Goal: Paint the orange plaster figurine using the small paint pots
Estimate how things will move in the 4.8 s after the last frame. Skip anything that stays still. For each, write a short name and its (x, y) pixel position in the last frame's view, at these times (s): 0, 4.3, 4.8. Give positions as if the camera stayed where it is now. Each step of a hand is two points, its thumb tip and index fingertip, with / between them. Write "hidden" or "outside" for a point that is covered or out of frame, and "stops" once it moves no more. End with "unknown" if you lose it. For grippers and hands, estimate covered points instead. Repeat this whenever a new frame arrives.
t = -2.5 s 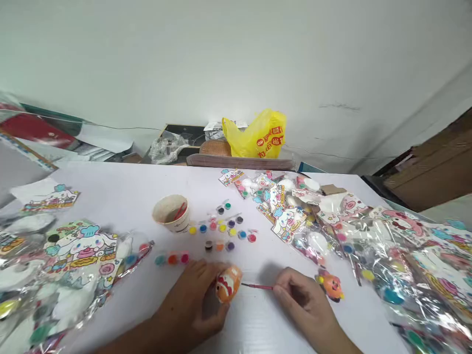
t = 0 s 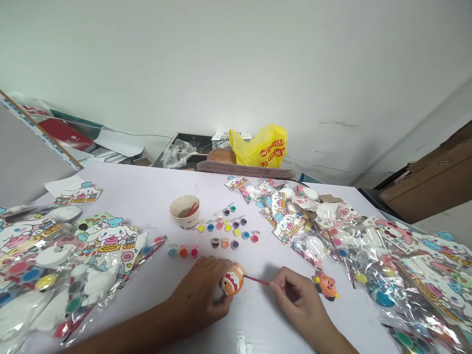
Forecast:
thin red paintbrush: (263, 282) (268, 273) (271, 272)
left hand: (222, 295)/(237, 276) (206, 308)/(211, 302) unknown
right hand: (269, 281)/(279, 298) (278, 274)/(283, 287) unknown

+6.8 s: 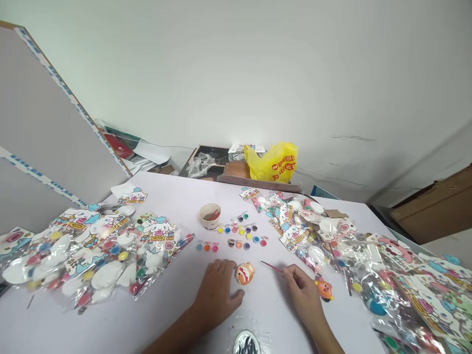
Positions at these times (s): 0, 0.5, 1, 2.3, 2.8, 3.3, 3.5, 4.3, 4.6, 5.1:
orange plaster fish figurine: (245, 273) (246, 270) (246, 266) (232, 262) (232, 262) (232, 262) (232, 262) (232, 262) (232, 262) hidden
thin red paintbrush: (276, 268) (270, 276) (269, 277) (234, 243) (216, 245) (215, 244) (213, 244) (217, 242) stops
left hand: (236, 291)/(238, 274) (234, 284)/(241, 269) (233, 282)/(240, 271) (231, 283)/(239, 273) (231, 283)/(242, 264) (232, 283)/(241, 269) (232, 283)/(240, 270) (202, 255)/(207, 244) (205, 254)/(211, 240) (205, 252)/(210, 243)
right hand: (283, 268)/(287, 283) (275, 274)/(280, 286) (275, 274)/(282, 288) (237, 241)/(244, 251) (217, 243)/(223, 251) (216, 242)/(223, 251) (218, 241)/(225, 251) (223, 242)/(228, 247) stops

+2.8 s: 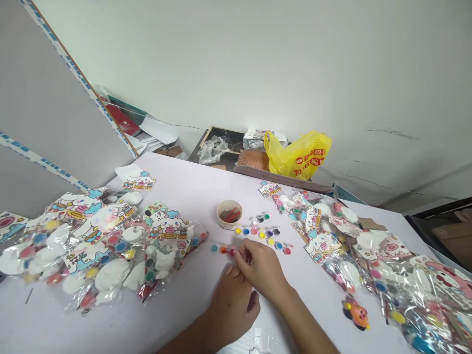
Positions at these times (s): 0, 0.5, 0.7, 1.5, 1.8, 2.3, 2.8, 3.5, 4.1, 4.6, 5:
strip of teal, orange and pink paint pots: (223, 249) (223, 249) (223, 249) (226, 251) (228, 250) (227, 252) (226, 251) (227, 252) (229, 253) (230, 256) (232, 259)
left hand: (251, 296)/(264, 276) (252, 296)/(262, 280) (251, 296)/(260, 281) (220, 264)/(227, 251) (221, 259)/(227, 243) (220, 255)/(226, 245) (221, 254)/(226, 246) (222, 257)/(229, 250) (222, 258)/(230, 251) (223, 261)/(231, 257) (224, 263)/(233, 259)
right hand: (237, 250)/(244, 262) (235, 249)/(244, 261) (238, 248)/(247, 261) (244, 251)/(252, 259) (244, 251)/(252, 260) (244, 252)/(252, 262) (245, 253)/(256, 265) (243, 253)/(253, 265) (246, 258)/(255, 268) (243, 256)/(252, 267) (245, 260)/(250, 269)

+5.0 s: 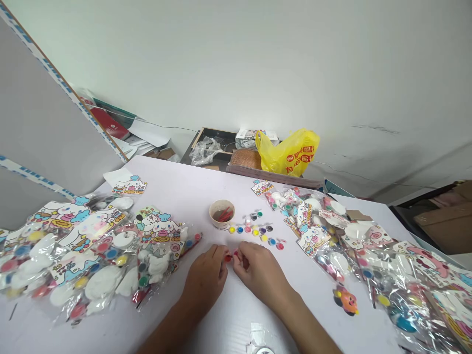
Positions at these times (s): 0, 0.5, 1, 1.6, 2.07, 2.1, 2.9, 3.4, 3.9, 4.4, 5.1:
thin red paintbrush: (233, 257) (235, 261) (237, 265) (259, 274) (293, 269) (293, 267) (295, 276) (289, 279) stops
left hand: (219, 263)/(228, 257) (221, 262)/(229, 258) (221, 266)/(231, 254) (222, 260)/(230, 250) (236, 282)/(243, 261) (240, 288)/(249, 265) (254, 292)/(262, 268) (249, 294)/(262, 270) (249, 286)/(261, 267) (252, 283)/(262, 271) (251, 285)/(261, 277)
right hand: (239, 258)/(244, 266) (241, 262)/(248, 271) (242, 263)/(253, 276) (265, 270)/(281, 290) (304, 268)/(303, 280) (305, 268)/(303, 280) (302, 275)/(310, 298) (296, 279)/(300, 295) (295, 278)/(297, 291) (294, 277)/(298, 294) (292, 279)/(300, 297)

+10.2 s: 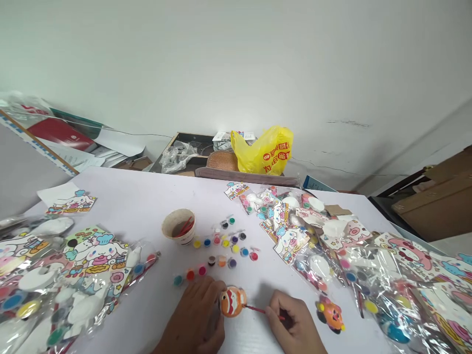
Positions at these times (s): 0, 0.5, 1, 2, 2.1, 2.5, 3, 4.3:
orange plaster fish figurine: (232, 301) (232, 300) (231, 305) (230, 299) (229, 296) (229, 293) (227, 291) (226, 279)
thin red paintbrush: (265, 312) (265, 311) (268, 305) (262, 310) (263, 305) (261, 306) (261, 300) (259, 287)
left hand: (215, 318)/(227, 295) (219, 317)/(231, 285) (220, 321)/(232, 300) (220, 313)/(231, 293) (220, 310)/(231, 290) (221, 307)/(230, 288) (222, 304)/(229, 286) (223, 295)/(226, 273)
right hand: (263, 305)/(281, 326) (264, 302)/(281, 323) (274, 301)/(282, 324) (265, 305)/(277, 326) (268, 302)/(278, 323) (266, 301)/(274, 322) (267, 299)/(272, 317) (267, 290)/(270, 299)

